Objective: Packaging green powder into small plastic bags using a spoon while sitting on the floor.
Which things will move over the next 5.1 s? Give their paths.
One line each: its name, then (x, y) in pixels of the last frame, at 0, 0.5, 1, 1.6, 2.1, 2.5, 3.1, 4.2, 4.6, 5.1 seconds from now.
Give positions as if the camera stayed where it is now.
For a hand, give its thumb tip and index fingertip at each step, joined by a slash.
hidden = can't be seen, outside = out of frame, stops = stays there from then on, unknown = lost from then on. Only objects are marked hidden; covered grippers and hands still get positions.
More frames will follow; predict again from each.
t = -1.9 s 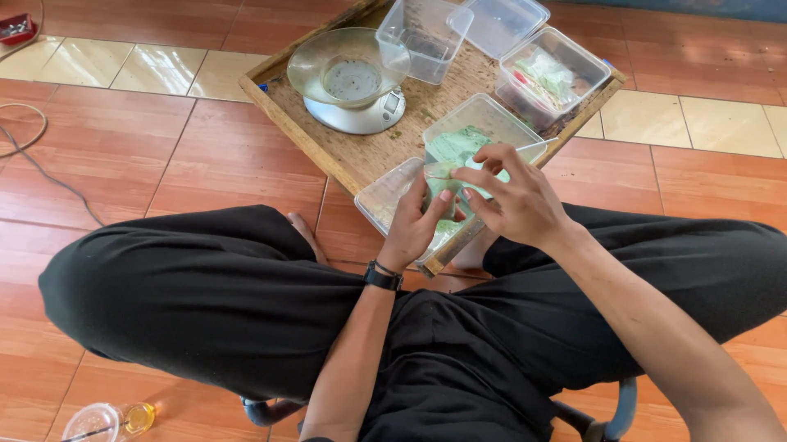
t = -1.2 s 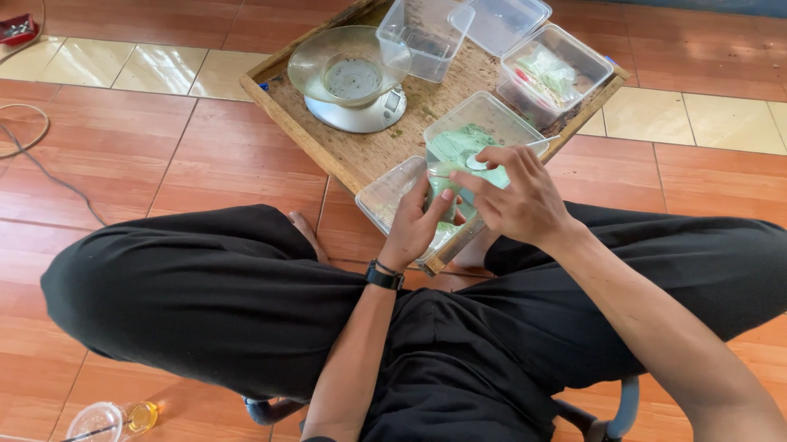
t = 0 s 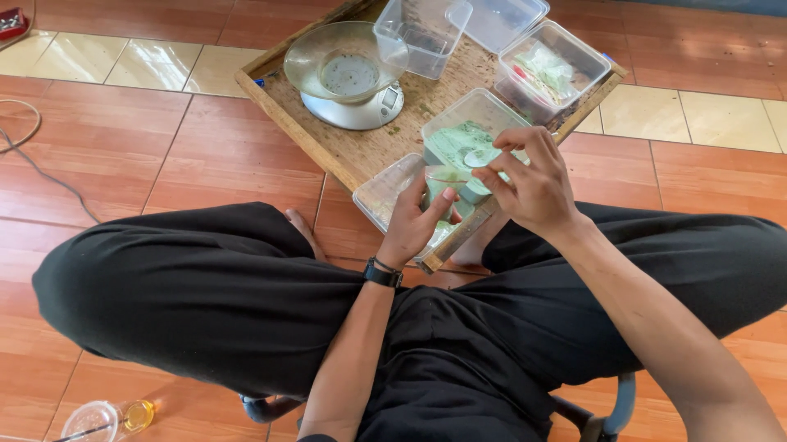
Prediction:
small zip bag of green powder: (444, 190) (440, 193) (452, 185) (456, 183) (460, 188) (466, 189) (474, 188) (452, 174) (414, 166) (418, 163)
left hand: (453, 188)/(457, 188) (448, 185)/(453, 184) (464, 196)/(461, 185) (474, 208)/(464, 201) (475, 210)/(463, 202) (468, 208)/(470, 199) (471, 216)/(467, 209) (455, 191)/(453, 186) (381, 159)/(437, 146) (394, 157)/(439, 138)
right hand: (477, 165)/(491, 172) (464, 188)/(459, 180) (472, 179)/(475, 169) (472, 178)/(471, 169) (459, 200)/(462, 193) (468, 198)/(473, 190) (458, 205)/(468, 200) (474, 173)/(476, 165) (476, 237)/(471, 232) (448, 302)/(462, 299)

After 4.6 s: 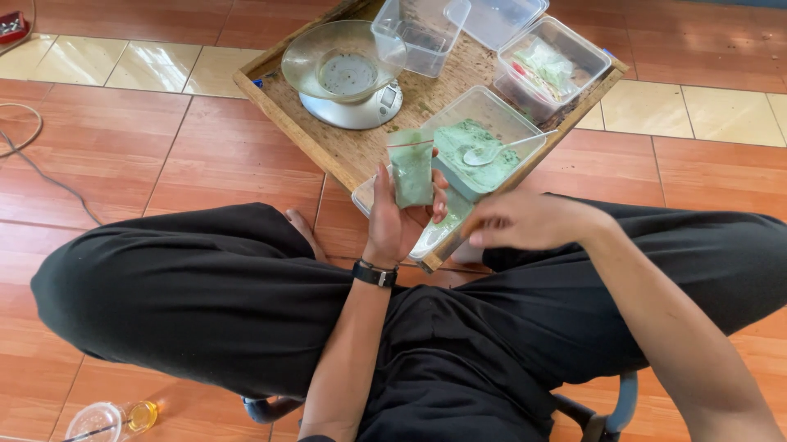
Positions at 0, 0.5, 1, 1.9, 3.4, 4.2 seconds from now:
small zip bag of green powder: (411, 168) (415, 166) (447, 150) (454, 129) (463, 168) (461, 163)
left hand: (377, 162)/(433, 148) (391, 160)/(435, 140) (473, 167)/(443, 125) (476, 138)/(459, 113) (453, 151)/(479, 151) (455, 151)/(471, 143)
right hand: (474, 239)/(469, 234) (447, 303)/(462, 301) (452, 304)/(465, 300) (455, 301)/(461, 295) (488, 174)/(503, 171) (478, 186)/(508, 110)

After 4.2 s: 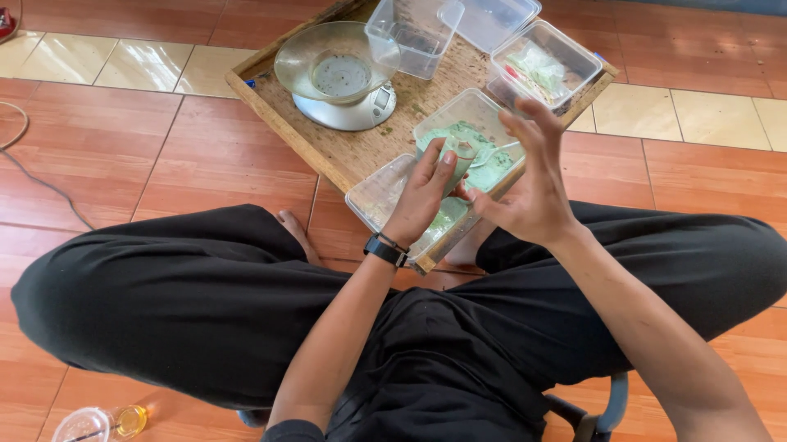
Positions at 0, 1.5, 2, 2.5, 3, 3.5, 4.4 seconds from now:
small zip bag of green powder: (454, 165) (459, 177) (462, 180) (469, 182) (467, 183) (465, 181) (461, 182)
left hand: (448, 152)/(464, 144) (462, 164)/(467, 158) (470, 166)/(471, 163) (464, 165)/(468, 165) (463, 166)/(465, 166) (465, 169)/(466, 165) (474, 175)/(474, 169)
right hand: (471, 187)/(500, 111) (479, 172)/(484, 165) (480, 172)/(488, 163) (477, 175)/(481, 167) stops

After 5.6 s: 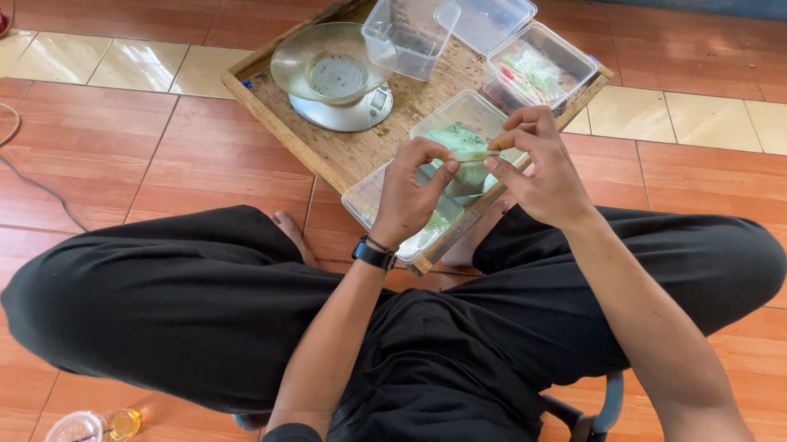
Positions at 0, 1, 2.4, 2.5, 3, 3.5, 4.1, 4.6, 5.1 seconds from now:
small zip bag of green powder: (469, 173) (498, 153) (494, 175) (491, 176) (500, 169) (489, 176) (503, 170) (498, 181) (499, 182)
left hand: (459, 161)/(454, 160) (394, 142)/(461, 125) (435, 170)/(482, 144) (434, 169)/(483, 145) (431, 169)/(478, 151) (428, 165)/(482, 154) (428, 163)/(484, 150) (381, 145)/(437, 98) (382, 147)/(428, 99)
right hand: (483, 157)/(490, 152) (528, 129)/(526, 126) (511, 141)/(511, 138) (509, 143)/(508, 141) (521, 134)/(521, 131) (505, 144)/(507, 142) (521, 137)/(523, 134) (500, 146)/(507, 142) (501, 150)/(504, 146)

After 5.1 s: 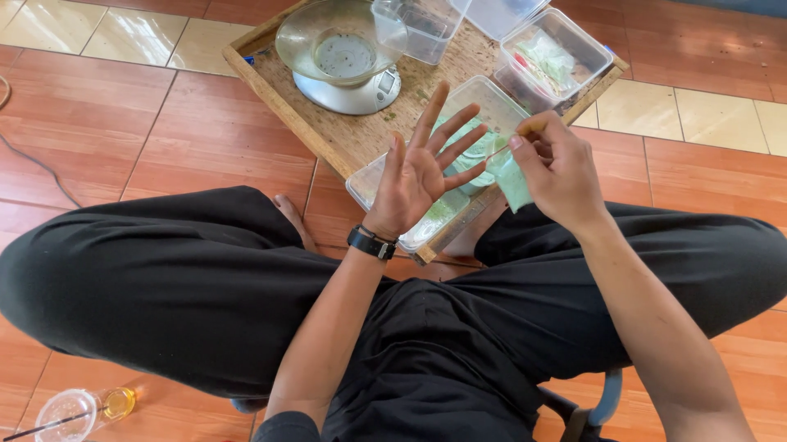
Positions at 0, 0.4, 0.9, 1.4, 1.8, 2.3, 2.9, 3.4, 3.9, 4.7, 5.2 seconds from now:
small zip bag of green powder: (510, 177) (513, 170) (510, 173) (506, 178) (488, 186) (475, 192) (478, 189) (468, 195) (468, 190) (482, 179) (484, 180)
left hand: (395, 136)/(442, 89) (395, 135)/(440, 87) (395, 132)/(437, 85) (412, 140)/(444, 87) (403, 136)/(438, 86) (393, 135)/(427, 87) (385, 134)/(420, 87) (378, 137)/(408, 89) (369, 131)/(394, 86) (354, 129)/(394, 82) (359, 131)/(400, 85)
right hand: (515, 143)/(518, 140) (519, 138)/(522, 135) (515, 142)/(519, 138) (513, 144)/(517, 141) (495, 153)/(499, 149) (481, 163)/(483, 158) (483, 162)/(486, 157) (473, 169)/(475, 164) (476, 157)/(479, 156) (489, 156)/(500, 148) (494, 154)/(501, 148)

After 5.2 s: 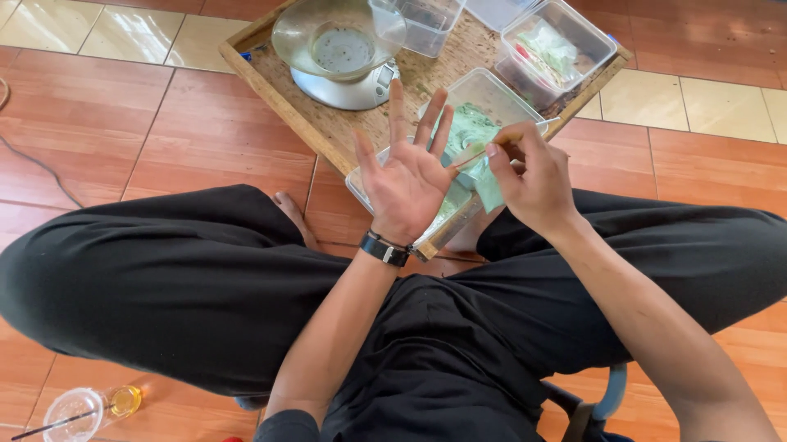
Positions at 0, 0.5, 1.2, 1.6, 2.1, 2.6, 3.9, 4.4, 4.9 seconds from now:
small zip bag of green powder: (483, 178) (485, 176) (490, 165) (471, 171) (479, 153) (488, 152) stops
left hand: (355, 130)/(397, 83) (351, 131)/(393, 83) (459, 136)/(464, 106) (469, 151)/(468, 152) (483, 172)/(472, 161) (490, 179)/(479, 176) (493, 188)/(483, 173) (487, 179)/(472, 147) (475, 180)/(471, 162)
right hand: (493, 151)/(500, 145) (494, 151)/(502, 144) (503, 136)/(505, 136) (483, 158)/(489, 142) (476, 170)/(482, 154) (492, 161)/(495, 147) (480, 170)/(487, 157) (478, 171)/(489, 157) (479, 179)/(491, 172)

